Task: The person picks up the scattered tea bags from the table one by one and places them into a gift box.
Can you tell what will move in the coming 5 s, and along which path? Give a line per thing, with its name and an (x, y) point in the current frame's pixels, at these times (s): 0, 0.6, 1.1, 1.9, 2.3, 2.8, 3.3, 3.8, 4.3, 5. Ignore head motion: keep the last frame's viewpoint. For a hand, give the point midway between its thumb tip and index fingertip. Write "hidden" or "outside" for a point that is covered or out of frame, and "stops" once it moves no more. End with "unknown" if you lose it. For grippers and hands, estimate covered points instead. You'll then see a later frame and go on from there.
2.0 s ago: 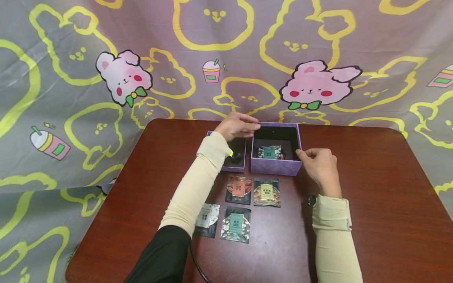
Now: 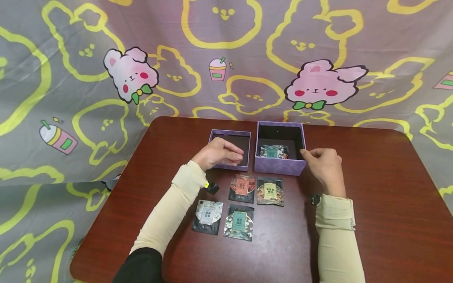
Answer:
red tea bag: (242, 188) (242, 188) (242, 188) (242, 189) (242, 191) (246, 190) (247, 184) (258, 180) (274, 183) (275, 163)
left hand: (242, 156) (240, 170) (237, 178) (233, 177) (231, 180) (238, 179) (239, 172) (249, 168) (265, 169) (266, 151)

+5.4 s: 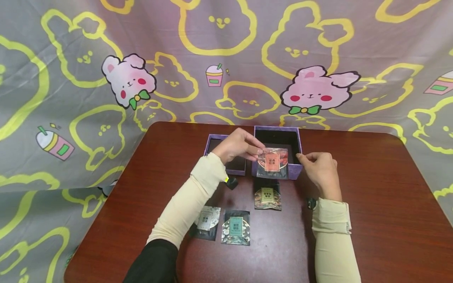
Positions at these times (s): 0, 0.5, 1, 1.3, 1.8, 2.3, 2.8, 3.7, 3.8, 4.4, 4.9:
red tea bag: (273, 163) (273, 155) (272, 146) (272, 144) (274, 141) (272, 156) stops
left hand: (264, 151) (264, 143) (264, 134) (263, 133) (265, 129) (261, 130) (259, 134) (255, 153) (255, 155) (257, 179) (258, 190)

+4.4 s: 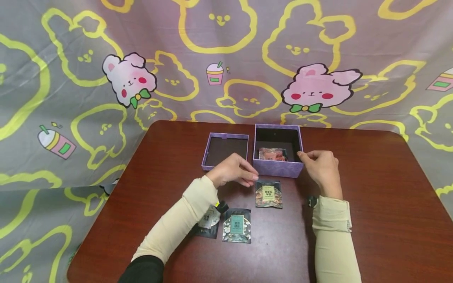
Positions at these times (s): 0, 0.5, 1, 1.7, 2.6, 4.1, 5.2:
yellow tea bag: (269, 194) (269, 194) (268, 194) (269, 197) (270, 199) (273, 174) (273, 149)
left hand: (258, 178) (259, 188) (257, 187) (256, 187) (261, 184) (263, 161) (264, 138)

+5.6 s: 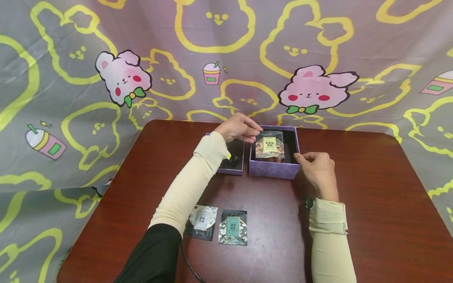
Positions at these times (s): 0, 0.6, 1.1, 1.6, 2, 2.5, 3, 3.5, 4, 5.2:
yellow tea bag: (270, 145) (266, 156) stops
left hand: (261, 132) (259, 128) (256, 136) (250, 151) (248, 159) (246, 173) (242, 186) (237, 193) (235, 200) (224, 211)

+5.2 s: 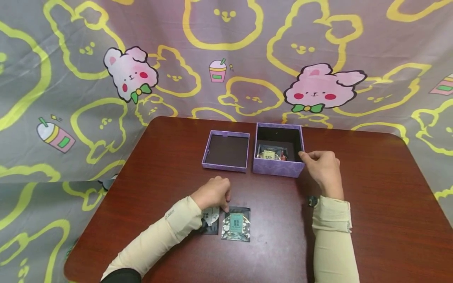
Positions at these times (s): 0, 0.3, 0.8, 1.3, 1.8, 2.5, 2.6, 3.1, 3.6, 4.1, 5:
green tea bag: (236, 223) (236, 222) (237, 221) (239, 220) (243, 206) (264, 198) (267, 198) (271, 189) (273, 175) (274, 159) (277, 139)
left hand: (227, 208) (227, 211) (227, 207) (230, 205) (236, 188) (257, 181) (259, 181) (263, 172) (266, 158) (267, 144) (269, 125)

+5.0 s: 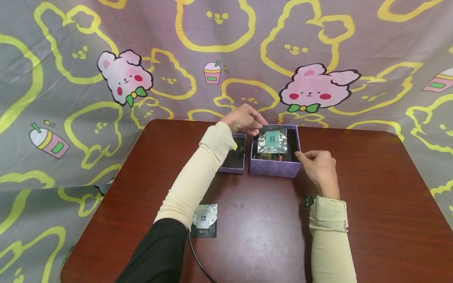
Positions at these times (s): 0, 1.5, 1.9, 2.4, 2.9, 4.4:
green tea bag: (273, 140) (267, 154) stops
left hand: (265, 126) (248, 138) (244, 147) (240, 158) (234, 170) (220, 195)

